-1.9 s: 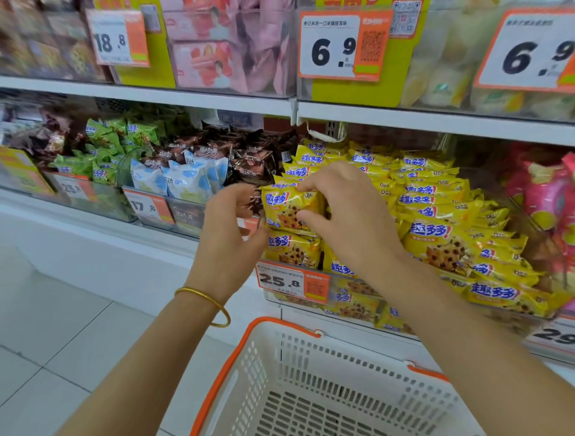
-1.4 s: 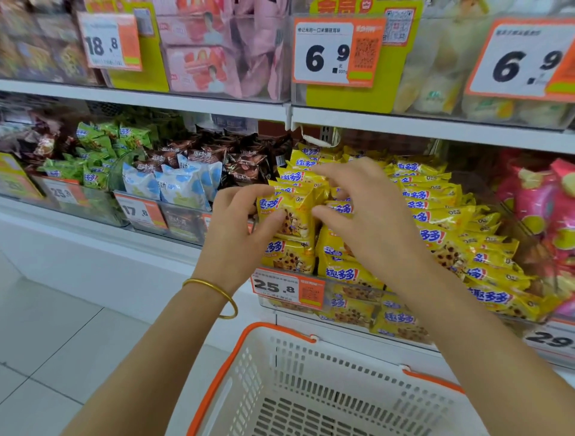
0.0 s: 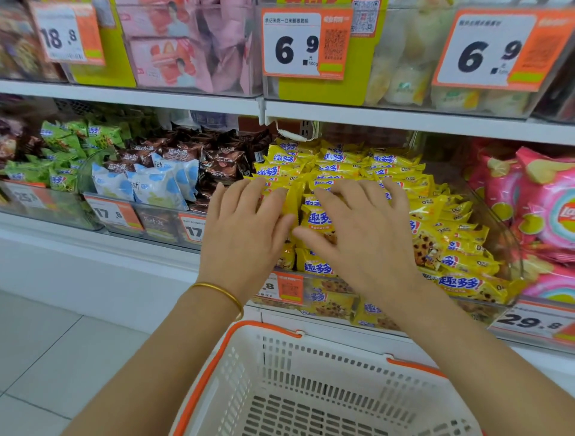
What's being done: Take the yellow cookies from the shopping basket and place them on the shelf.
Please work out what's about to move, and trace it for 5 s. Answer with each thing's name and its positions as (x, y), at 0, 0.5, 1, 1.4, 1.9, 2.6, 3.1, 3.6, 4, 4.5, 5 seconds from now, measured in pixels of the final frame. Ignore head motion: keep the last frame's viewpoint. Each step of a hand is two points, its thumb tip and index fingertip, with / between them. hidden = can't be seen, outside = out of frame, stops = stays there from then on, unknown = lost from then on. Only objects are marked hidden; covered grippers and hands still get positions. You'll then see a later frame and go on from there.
yellow cookie packet: (280, 202) hidden hidden hidden (291, 180) stops
clear bin of yellow cookie packets: (368, 250) (368, 250) (368, 250) (368, 250) (368, 250) (368, 250) (368, 250) (362, 245) (356, 248) (356, 244) (359, 215)
left hand: (285, 210)/(274, 193) (295, 201)/(285, 186) (299, 194)/(288, 175) (300, 173)/(288, 166) (297, 170)/(289, 156) (334, 165)/(327, 147) (341, 193)/(336, 175) (339, 243)/(335, 235) (314, 272)/(301, 271) (311, 269)/(301, 268) (311, 241)/(308, 236)
right hand: (302, 218)/(324, 194) (316, 213)/(331, 194) (312, 217)/(335, 187) (309, 219)/(335, 193) (307, 180)/(335, 160) (402, 170)/(401, 157) (390, 194)/(387, 192) (439, 269)/(430, 260) (410, 294)/(417, 289) (410, 289)/(415, 286) (405, 254)/(409, 250)

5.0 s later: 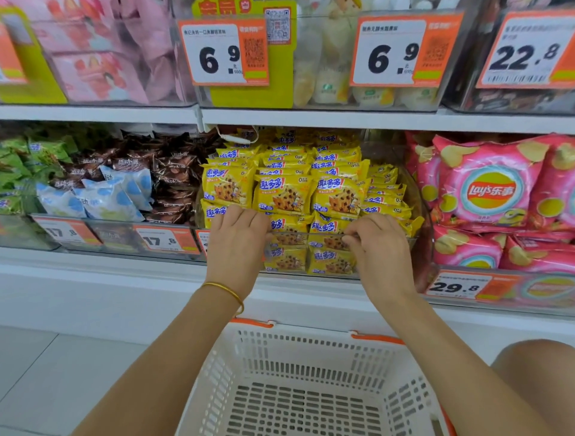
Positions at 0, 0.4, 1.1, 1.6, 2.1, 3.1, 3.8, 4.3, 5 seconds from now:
left hand: (263, 238)/(259, 235) (264, 239)/(261, 235) (262, 236)/(259, 233) (264, 227)/(261, 222) (266, 239)/(263, 235) (322, 174)/(307, 158) (274, 163)/(263, 161) (268, 164)/(255, 163) (252, 197)/(236, 164)
right hand: (349, 242)/(350, 238) (344, 242)/(347, 238) (344, 241)/(347, 237) (343, 228)/(348, 226) (347, 244)/(348, 241) (354, 145)/(368, 140) (325, 164)/(343, 143) (322, 165)/(330, 167) (280, 202)/(278, 172)

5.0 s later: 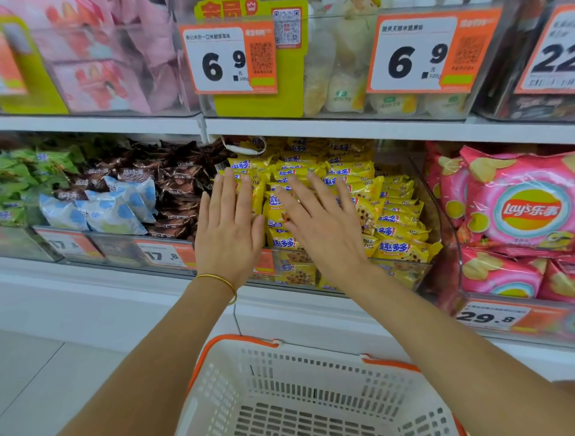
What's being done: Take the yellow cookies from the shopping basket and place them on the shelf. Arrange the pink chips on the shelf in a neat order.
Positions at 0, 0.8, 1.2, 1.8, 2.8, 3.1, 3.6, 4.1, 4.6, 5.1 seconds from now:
clear bin of pink chip bags: (521, 261) (521, 261) (521, 261) (521, 261) (521, 261) (521, 261) (540, 268) (550, 257) (545, 250) (560, 252)
pink Lay's chip bag: (525, 203) (525, 203) (525, 203) (525, 203) (531, 190) outside outside outside outside (560, 193)
left hand: (258, 212)/(241, 177) (270, 215)/(251, 174) (332, 220)/(321, 176) (344, 217)/(329, 190) (548, 228)/(548, 179) outside (550, 299)/(531, 297) (553, 284)/(530, 283) (541, 270)/(517, 267) (511, 235)/(529, 208)
right hand: (289, 217)/(287, 185) (325, 216)/(337, 178) (342, 218)/(365, 169) (345, 233)/(368, 171) outside outside outside outside outside outside

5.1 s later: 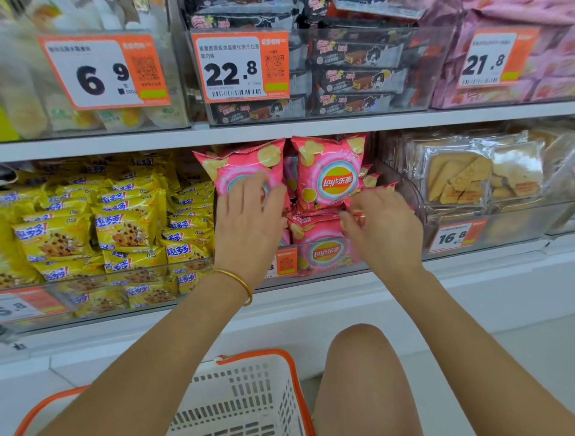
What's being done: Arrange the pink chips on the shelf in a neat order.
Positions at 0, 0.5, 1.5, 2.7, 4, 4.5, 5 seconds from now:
left hand: (268, 217)/(269, 193) (282, 200)/(279, 161) (279, 196)/(281, 159) (348, 211)/(349, 176) (329, 203)/(327, 165) (295, 203)/(279, 159) (264, 240)/(245, 199)
right hand: (347, 210)/(355, 207) (303, 176)/(313, 143) (317, 178)/(336, 142) (390, 200)/(370, 199) (354, 167)/(357, 147) (317, 183)/(332, 152) (318, 227)/(321, 201)

